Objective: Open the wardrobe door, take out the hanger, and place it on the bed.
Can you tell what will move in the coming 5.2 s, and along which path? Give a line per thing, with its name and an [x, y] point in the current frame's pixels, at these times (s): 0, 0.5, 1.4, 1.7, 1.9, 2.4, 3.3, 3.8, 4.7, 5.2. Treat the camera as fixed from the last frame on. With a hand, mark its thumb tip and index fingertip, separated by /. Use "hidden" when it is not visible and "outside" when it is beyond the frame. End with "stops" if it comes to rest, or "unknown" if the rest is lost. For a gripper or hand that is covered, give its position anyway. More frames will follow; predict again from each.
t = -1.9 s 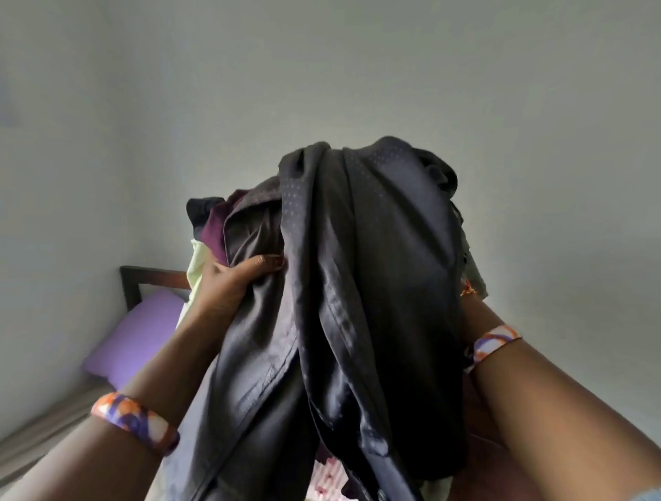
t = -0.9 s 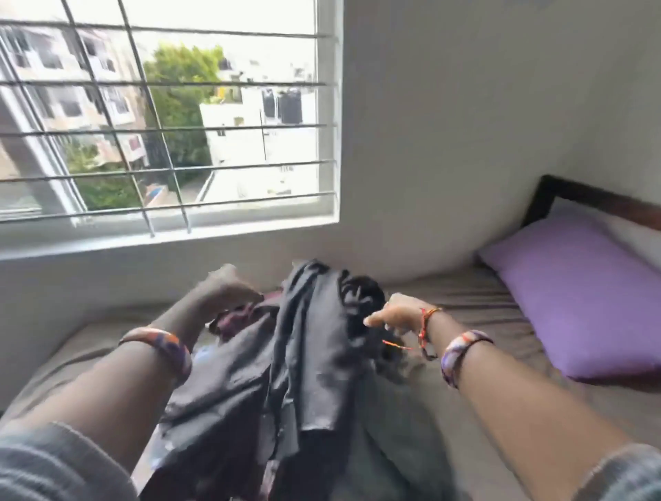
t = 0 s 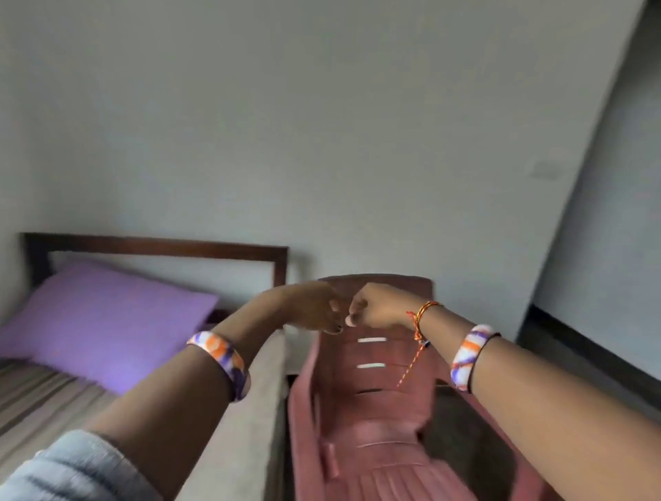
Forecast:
left hand: [339, 326]/[339, 314] outside unknown
right hand: [343, 319]/[349, 319] outside unknown

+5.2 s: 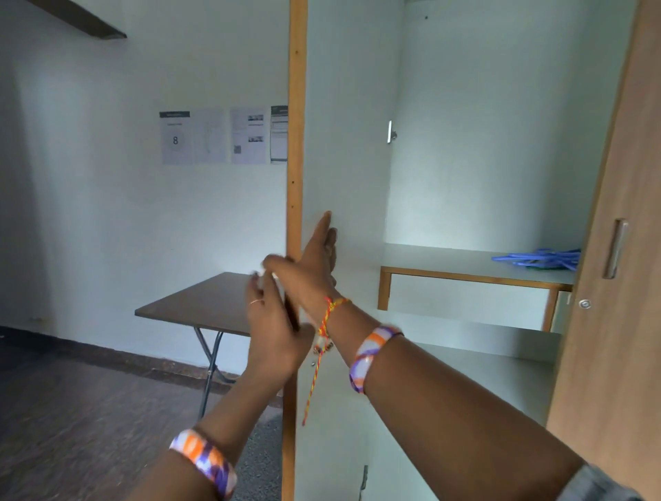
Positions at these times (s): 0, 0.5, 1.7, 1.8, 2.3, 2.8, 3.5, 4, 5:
wooden wardrobe door with padlock: [336, 248] [306, 209] [306, 209] [306, 209] [306, 209] hidden hidden hidden hidden
wooden wardrobe door with keyhole: [620, 269] [620, 269] [620, 269] [620, 269] outside outside outside outside outside
left hand: [311, 322]/[280, 274] [643, 305]/outside outside [656, 234]/[655, 222] [603, 248]/[603, 236] outside outside outside outside
right hand: [268, 255]/[326, 212] [657, 292]/outside outside outside [606, 249]/[610, 242] outside outside outside outside

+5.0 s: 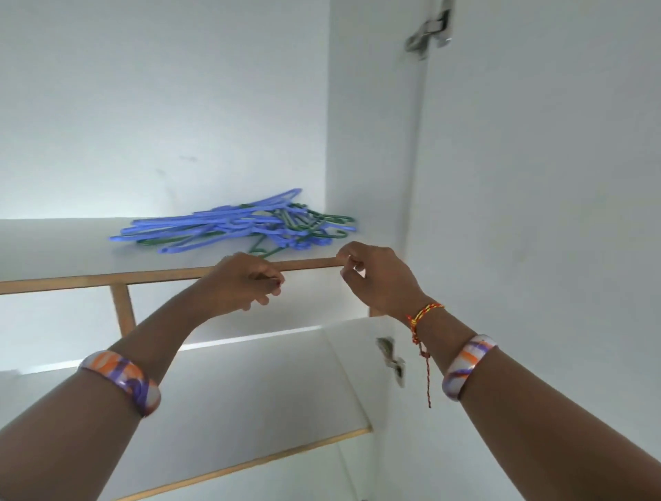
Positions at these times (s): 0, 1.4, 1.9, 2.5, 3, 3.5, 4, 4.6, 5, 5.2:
bunch of blue and green hangers: [243, 226] [206, 210] [206, 207] [199, 209] [213, 209] [199, 207] [190, 209] [186, 208] [176, 201] [162, 187]
left hand: [276, 281]/[284, 285] [162, 189]/[143, 196] [204, 218]/[195, 205] [189, 196]/[174, 211] [186, 238]/[196, 209] [171, 236]/[178, 208] [162, 233]/[172, 207] [154, 239]/[168, 202] [147, 222]/[165, 192] [129, 208]/[149, 174]
right hand: [344, 265]/[338, 256] [230, 213]/[232, 216] [234, 207]/[232, 211] [223, 207]/[223, 210] [251, 196]/[242, 202] [230, 195]/[229, 204] [218, 194]/[220, 203] [217, 205]/[207, 209] [213, 203]/[194, 200] [204, 190]/[185, 187]

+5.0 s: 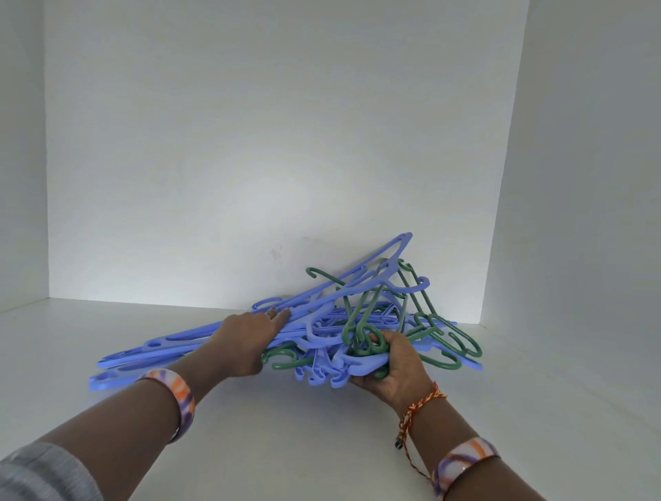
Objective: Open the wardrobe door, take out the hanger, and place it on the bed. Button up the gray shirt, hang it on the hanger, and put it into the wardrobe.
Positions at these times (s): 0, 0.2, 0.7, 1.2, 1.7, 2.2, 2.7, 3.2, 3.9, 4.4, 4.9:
bunch of blue and green hangers: [320, 331] [309, 312] [65, 379] hidden hidden hidden hidden hidden hidden hidden hidden
left hand: [260, 347]/[292, 299] [243, 329]/[279, 275] outside/[52, 248] unknown
right hand: [368, 330]/[353, 335] [364, 312]/[350, 318] [299, 353]/[260, 308] unknown

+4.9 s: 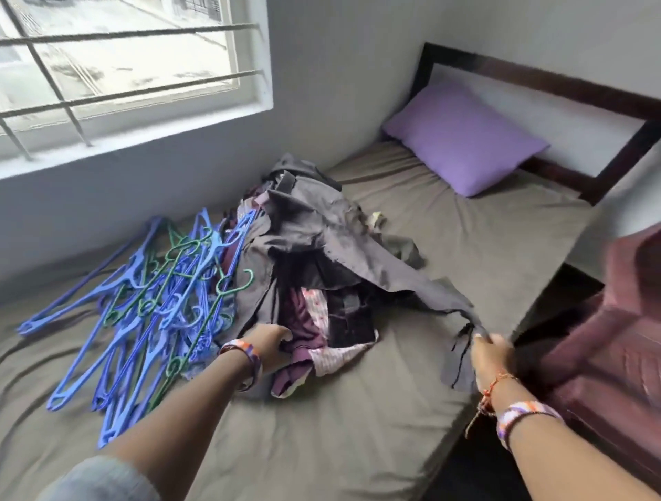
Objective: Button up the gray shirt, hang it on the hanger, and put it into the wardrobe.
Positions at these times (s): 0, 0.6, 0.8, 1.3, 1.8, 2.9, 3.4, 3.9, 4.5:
gray button-up shirt: [325, 238] [313, 240] [313, 240] [313, 240] [313, 240] [357, 318] [375, 378] [378, 378] [379, 373]
left hand: [294, 355]/[286, 343] [362, 312]/[364, 262] [352, 318]/[353, 277] [349, 304]/[339, 291] [357, 317]/[361, 285] [368, 381]/[382, 372] [326, 303]/[329, 301] [360, 317]/[368, 313] [359, 329]/[354, 314]
right hand: [468, 329]/[467, 343] [386, 360]/[407, 318] [384, 365]/[407, 322] [382, 364]/[409, 319] [380, 366]/[407, 319] [409, 340]/[397, 338] [464, 437]/[484, 446] [404, 360]/[423, 346] [443, 373]/[445, 373]

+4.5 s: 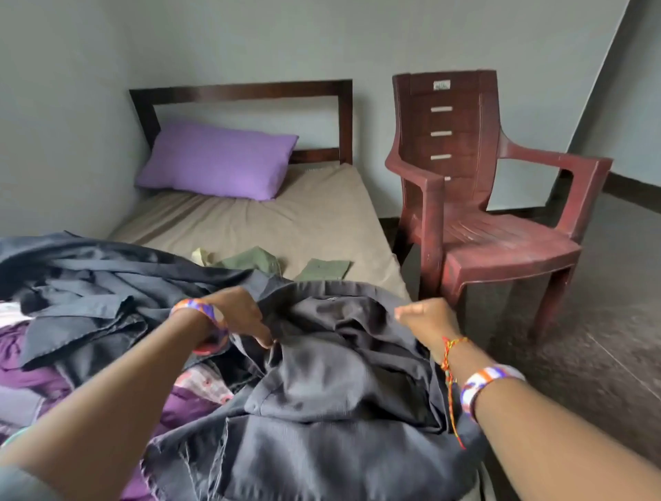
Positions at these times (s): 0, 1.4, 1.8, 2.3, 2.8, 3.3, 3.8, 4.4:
gray button-up shirt: [336, 393] [305, 214] [279, 163] [258, 151] [327, 87] [273, 197] [250, 288] [247, 276]
left hand: [281, 348]/[258, 344] outside outside outside outside outside [106, 34]/[130, 15] [127, 34]/[161, 18]
right hand: [393, 315]/[393, 315] [347, 152]/[361, 136] [234, 138]/[258, 173] [212, 150]/[238, 156] outside [389, 296]/[404, 290] [313, 368]/[296, 343] [304, 354]/[282, 310]

